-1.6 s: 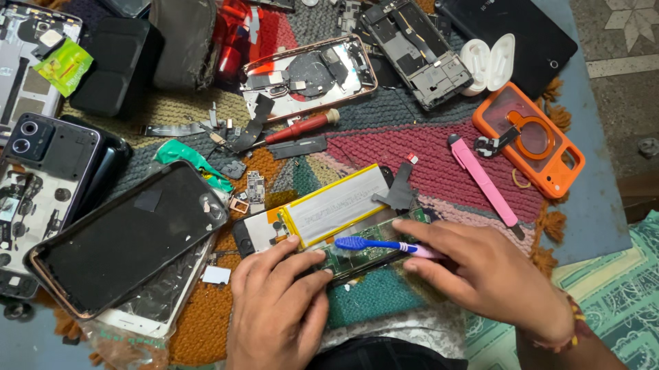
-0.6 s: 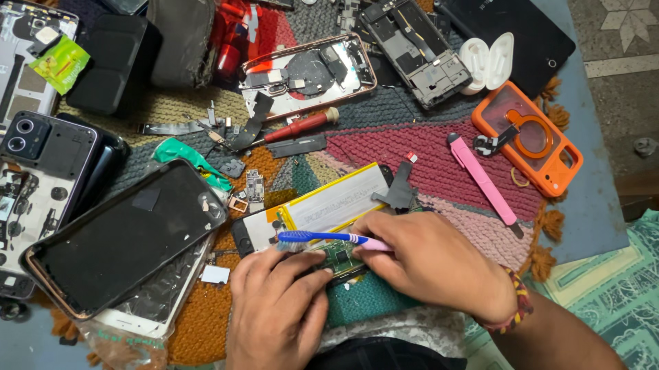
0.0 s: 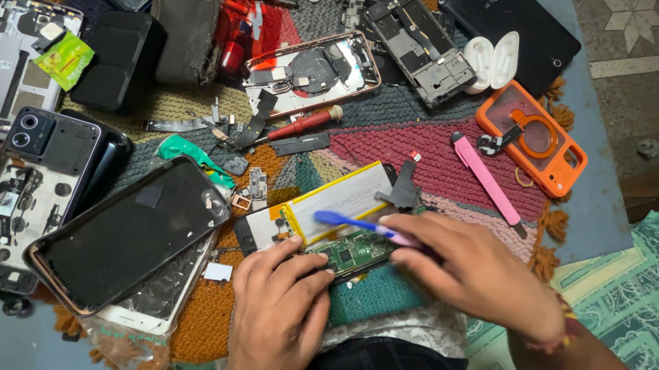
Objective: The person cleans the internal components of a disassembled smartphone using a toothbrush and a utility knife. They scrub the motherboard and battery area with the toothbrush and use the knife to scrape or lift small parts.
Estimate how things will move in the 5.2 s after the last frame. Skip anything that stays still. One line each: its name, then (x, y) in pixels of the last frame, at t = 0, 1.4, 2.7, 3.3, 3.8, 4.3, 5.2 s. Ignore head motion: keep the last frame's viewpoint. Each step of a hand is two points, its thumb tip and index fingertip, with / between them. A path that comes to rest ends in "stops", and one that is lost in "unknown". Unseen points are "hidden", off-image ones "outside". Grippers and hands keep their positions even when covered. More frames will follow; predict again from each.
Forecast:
blue and pink toothbrush: (391, 234) (444, 252) (448, 185) stops
pink utility knife: (488, 183) (488, 183) (486, 179) (491, 299) (435, 305) (431, 299) (429, 298)
left hand: (325, 296)/(327, 273) (324, 296)/(329, 273) (354, 262)/(356, 237) (367, 275)/(357, 245) stops
right hand: (405, 263)/(394, 226) (468, 276)/(434, 243) (491, 204)/(504, 170) (438, 282)/(450, 270) (389, 291)/(405, 285) (388, 288)/(405, 283) (387, 286)/(405, 284)

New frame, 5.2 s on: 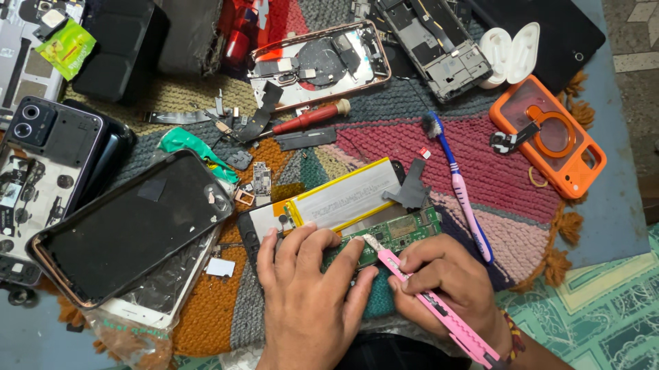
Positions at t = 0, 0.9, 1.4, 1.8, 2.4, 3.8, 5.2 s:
pink utility knife: (436, 305) (439, 308) (438, 306) (436, 307) (438, 305) (432, 310) (526, 287)
right hand: (392, 287)/(410, 287) (393, 290)/(413, 290) (393, 288)/(414, 288) (392, 290)/(413, 291) (394, 288)/(414, 290) (389, 291)/(409, 293) (499, 278)/(492, 289)

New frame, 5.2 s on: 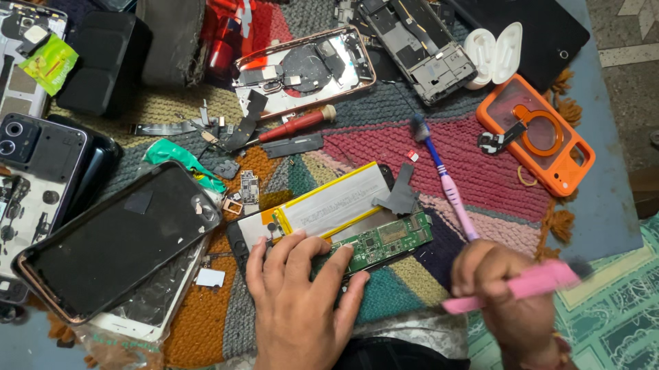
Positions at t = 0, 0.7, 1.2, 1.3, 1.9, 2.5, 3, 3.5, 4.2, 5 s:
blue and pink toothbrush: (450, 188) (472, 178) (489, 189) (462, 219) (428, 266) (438, 259) (415, 267) (422, 262) (415, 267) (422, 261)
pink utility knife: (515, 288) (509, 204) stops
left hand: (362, 281)/(348, 252) (362, 283)/(345, 258) (362, 282)/(336, 240) stops
right hand: (487, 279)/(482, 290) (471, 218)/(489, 189) (486, 215)/(495, 186) (476, 246)/(474, 213) (455, 287)/(427, 255) (458, 273)/(430, 246) (450, 279)/(418, 252) (447, 272)/(417, 251) stops

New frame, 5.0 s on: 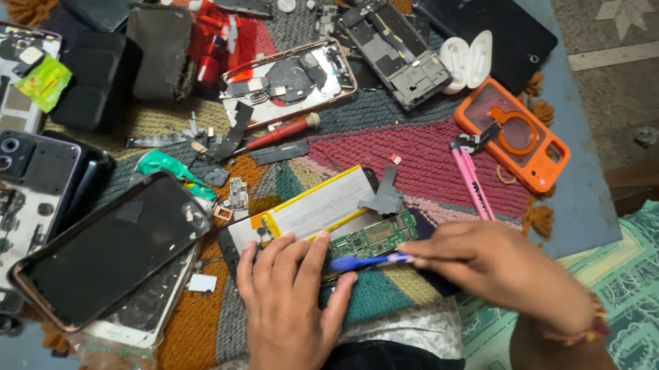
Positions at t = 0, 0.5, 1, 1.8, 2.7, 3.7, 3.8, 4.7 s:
blue and pink toothbrush: (408, 257) (429, 246) (404, 252) (406, 251) (457, 332) hidden hidden (510, 345)
left hand: (351, 279)/(322, 236) (352, 278)/(325, 235) (350, 279)/(323, 235) (351, 279)/(324, 235) (351, 279)/(323, 235) (349, 281)/(323, 238) (349, 281)/(323, 238) (350, 280)/(339, 250)
right hand: (429, 266)/(404, 248) (441, 261)/(411, 239) (433, 270)/(399, 245) (435, 267)/(403, 244) (470, 338)/(446, 328) (496, 313)/(483, 306) (497, 298)/(485, 295) (508, 337)/(482, 324)

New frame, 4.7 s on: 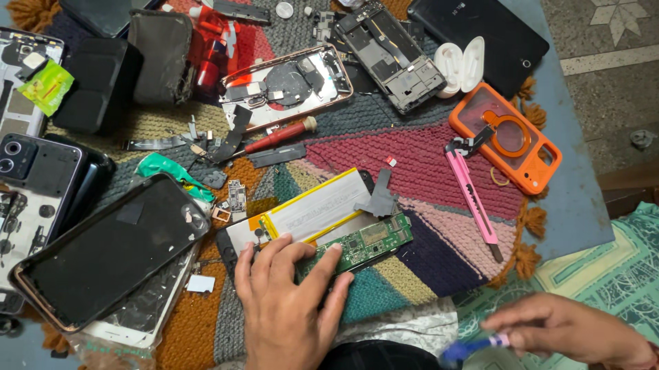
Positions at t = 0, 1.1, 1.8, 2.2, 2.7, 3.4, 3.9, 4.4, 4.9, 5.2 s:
blue and pink toothbrush: (507, 339) (456, 261) (452, 247) (465, 239) (446, 245) (450, 248) (462, 239) (418, 248) (439, 242) (427, 242)
right hand: (504, 331)/(478, 320) (483, 285)/(451, 256) (485, 264)/(453, 242) (493, 253)/(456, 232) (477, 258)/(445, 236) (478, 270)/(446, 244) (492, 259)/(457, 234) (460, 257)/(426, 235) (463, 261)/(436, 235) (464, 261)/(430, 233)

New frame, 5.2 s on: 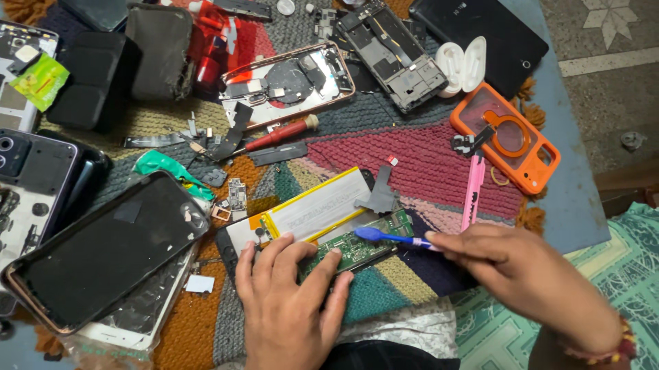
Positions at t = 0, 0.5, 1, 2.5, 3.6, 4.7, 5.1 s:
blue and pink toothbrush: (428, 244) (444, 238) (431, 242) (430, 251) (427, 254) (482, 171) (479, 170)
pink utility knife: (472, 201) (472, 201) (472, 201) (472, 201) (472, 201) (472, 201) (461, 232)
right hand: (465, 263)/(432, 234) (462, 258)/(439, 231) (459, 261)/(434, 231) (464, 268)/(431, 243) (463, 270)/(428, 246) (506, 201)/(522, 178) (448, 242)/(457, 233)

